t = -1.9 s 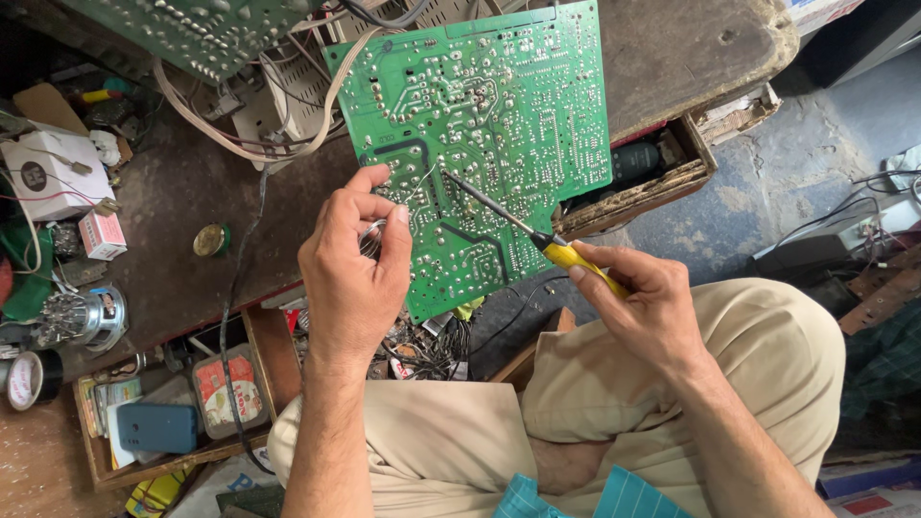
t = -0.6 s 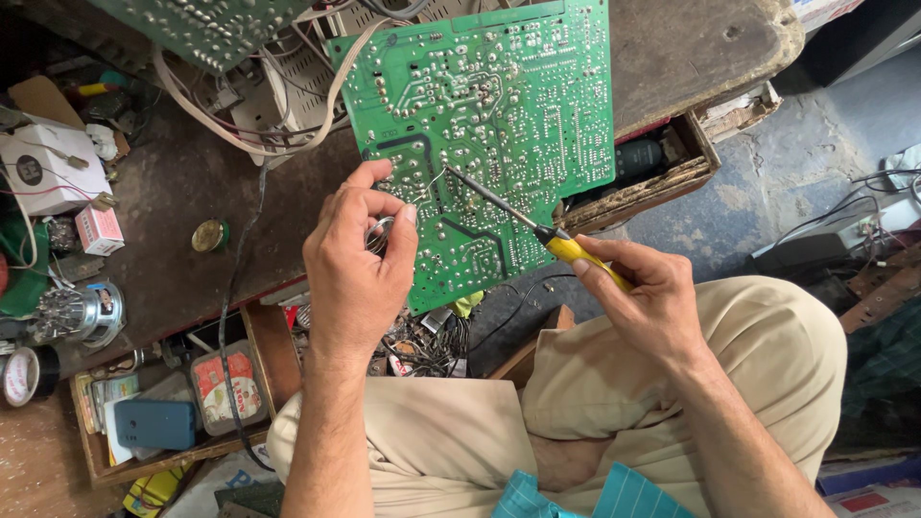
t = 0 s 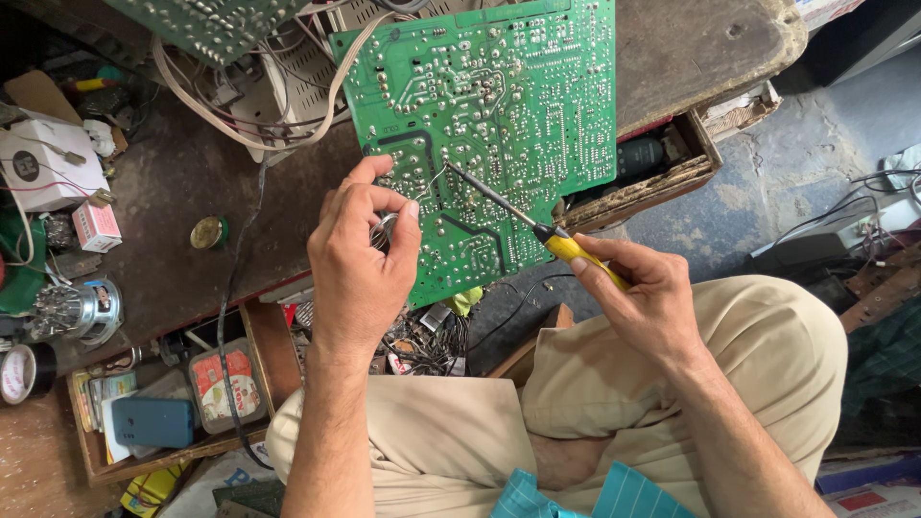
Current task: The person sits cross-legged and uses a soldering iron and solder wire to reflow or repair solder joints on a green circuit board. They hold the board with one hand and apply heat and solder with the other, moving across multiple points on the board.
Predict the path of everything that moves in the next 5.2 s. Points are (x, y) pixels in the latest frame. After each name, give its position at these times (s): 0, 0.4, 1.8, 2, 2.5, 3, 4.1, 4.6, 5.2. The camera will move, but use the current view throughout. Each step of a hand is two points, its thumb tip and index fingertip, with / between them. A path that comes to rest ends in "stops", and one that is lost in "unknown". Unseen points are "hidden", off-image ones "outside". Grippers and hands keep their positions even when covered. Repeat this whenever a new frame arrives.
coil of solder wire: (383, 229) (377, 228) (386, 200) (381, 198) (379, 197) (380, 200) (382, 198) (325, 224) (349, 233)
left hand: (411, 208)/(395, 205) (405, 205)/(391, 189) (414, 183)/(398, 120) (412, 184)/(400, 121) (409, 186)/(399, 125) (409, 189)/(400, 120) (413, 185)/(400, 120) (361, 193)/(340, 186) (380, 210)/(366, 208)

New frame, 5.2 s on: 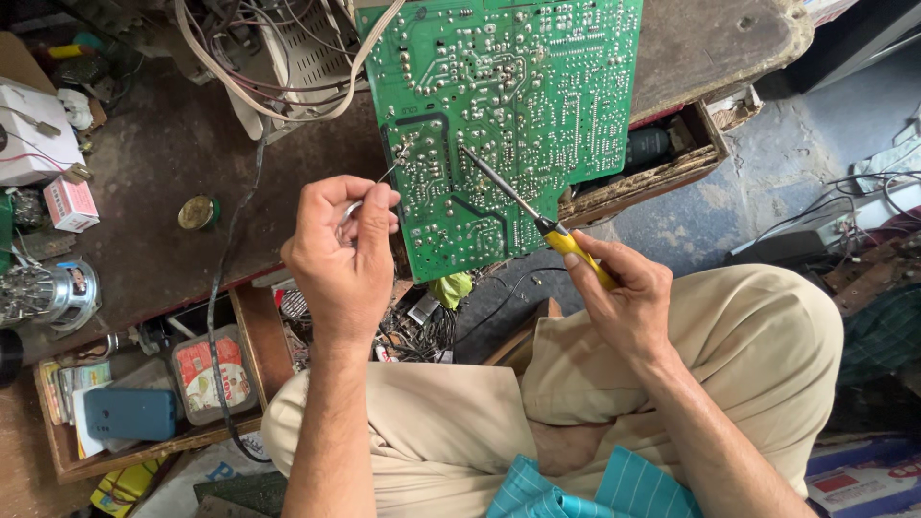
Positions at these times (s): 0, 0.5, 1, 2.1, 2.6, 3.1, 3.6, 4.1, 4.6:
coil of solder wire: (353, 213) (382, 191) (392, 166) (377, 165) stops
left hand: (386, 190)/(371, 189) (420, 171)/(405, 166) (428, 149)/(414, 143) (412, 155)/(402, 145) (415, 155)/(415, 95) (418, 154)/(416, 104) (418, 157)/(415, 97) (416, 153)/(409, 127) (407, 158)/(399, 147)

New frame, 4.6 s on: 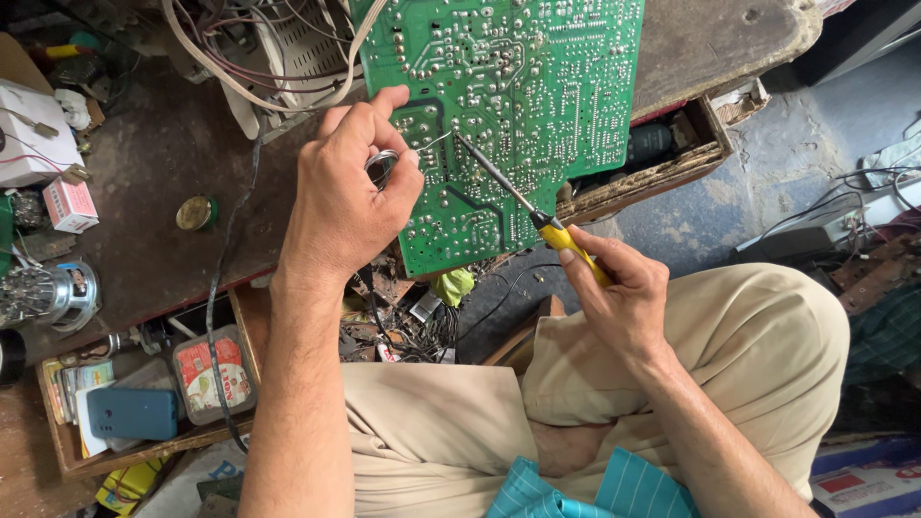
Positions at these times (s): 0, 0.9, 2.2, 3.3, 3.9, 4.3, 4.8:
coil of solder wire: (381, 164) (384, 166) (406, 222) (408, 217) (410, 214) stops
left hand: (405, 155)/(397, 144) (411, 158)/(408, 113) (430, 192)/(416, 199) (433, 190)/(419, 197) (434, 188)/(421, 193) stops

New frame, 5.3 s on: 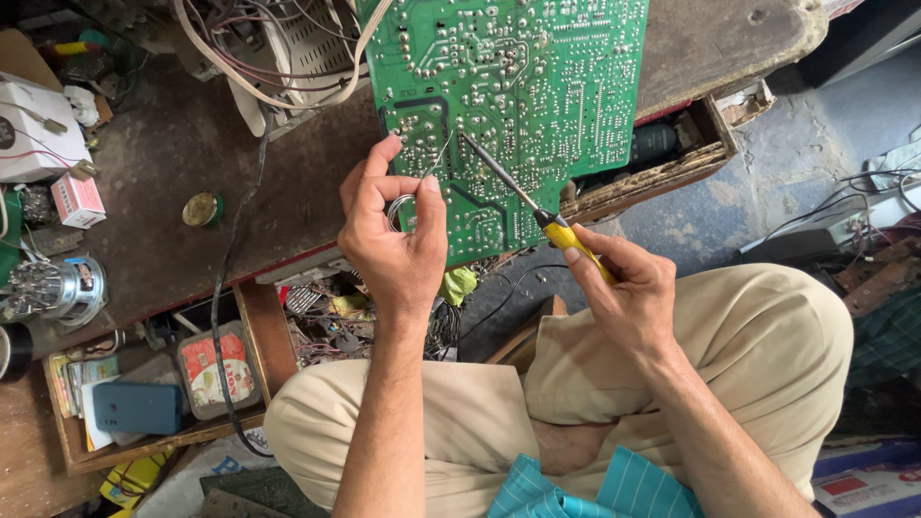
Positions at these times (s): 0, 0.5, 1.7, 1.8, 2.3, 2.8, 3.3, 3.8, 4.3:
yellow-handled soldering iron: (548, 222) (550, 221) (549, 223) (552, 222) (559, 219) stops
left hand: (429, 181)/(419, 188) (428, 182)/(417, 189) (430, 186)/(420, 192) (429, 188)/(420, 193) (440, 188)/(425, 193) (447, 187)/(432, 169) (448, 188)/(434, 181) (445, 189)/(430, 191) (445, 188)/(430, 192)
right hand: (574, 250)/(579, 225) (574, 252)/(582, 226) (573, 255)/(581, 228) (575, 253)/(583, 227) (586, 249)/(591, 222) (595, 248)/(604, 220) (591, 249)/(600, 223) stops

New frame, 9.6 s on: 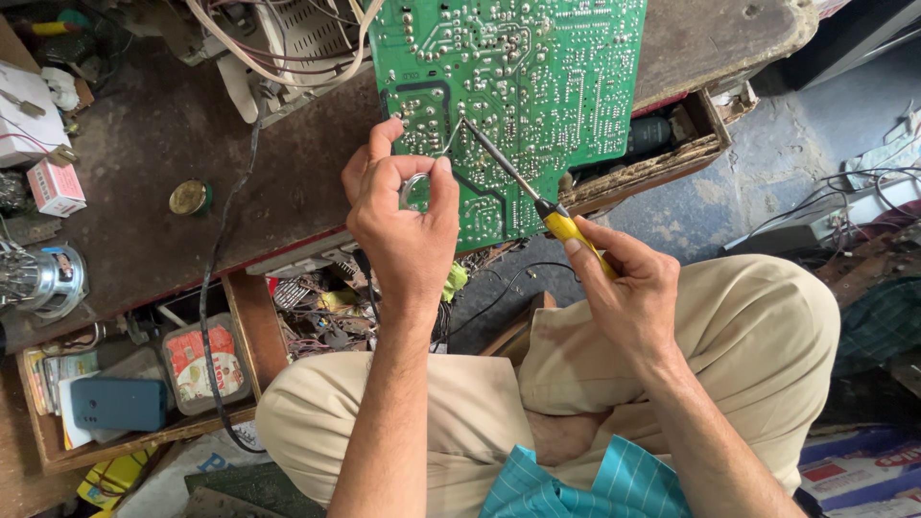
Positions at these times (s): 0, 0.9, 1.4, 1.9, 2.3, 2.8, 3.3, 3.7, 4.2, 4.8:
yellow-handled soldering iron: (550, 213) (553, 213) (548, 214) (555, 213) (546, 216) (542, 218) (539, 219) (540, 220) (540, 220) (612, 186)
coil of solder wire: (414, 190) (406, 190) (408, 193) (404, 191) (408, 192) (411, 194) (408, 191) (409, 192) (406, 191) (434, 254)
left hand: (442, 167)/(427, 168) (433, 166)/(419, 169) (435, 169)/(421, 171) (432, 167)/(418, 169) (436, 169)/(422, 171) (438, 169)/(423, 171) (436, 167)/(422, 169) (437, 168)/(423, 170) (435, 168)/(420, 170) (467, 216)/(457, 213)
right hand: (576, 245)/(581, 217) (579, 245)/(584, 219) (575, 247)/(581, 221) (580, 245)/(587, 221) (571, 249)/(578, 223) (568, 248)/(564, 226) (561, 252)/(568, 227) (561, 253)/(566, 228) (562, 253)/(569, 228) (579, 249)/(586, 216)

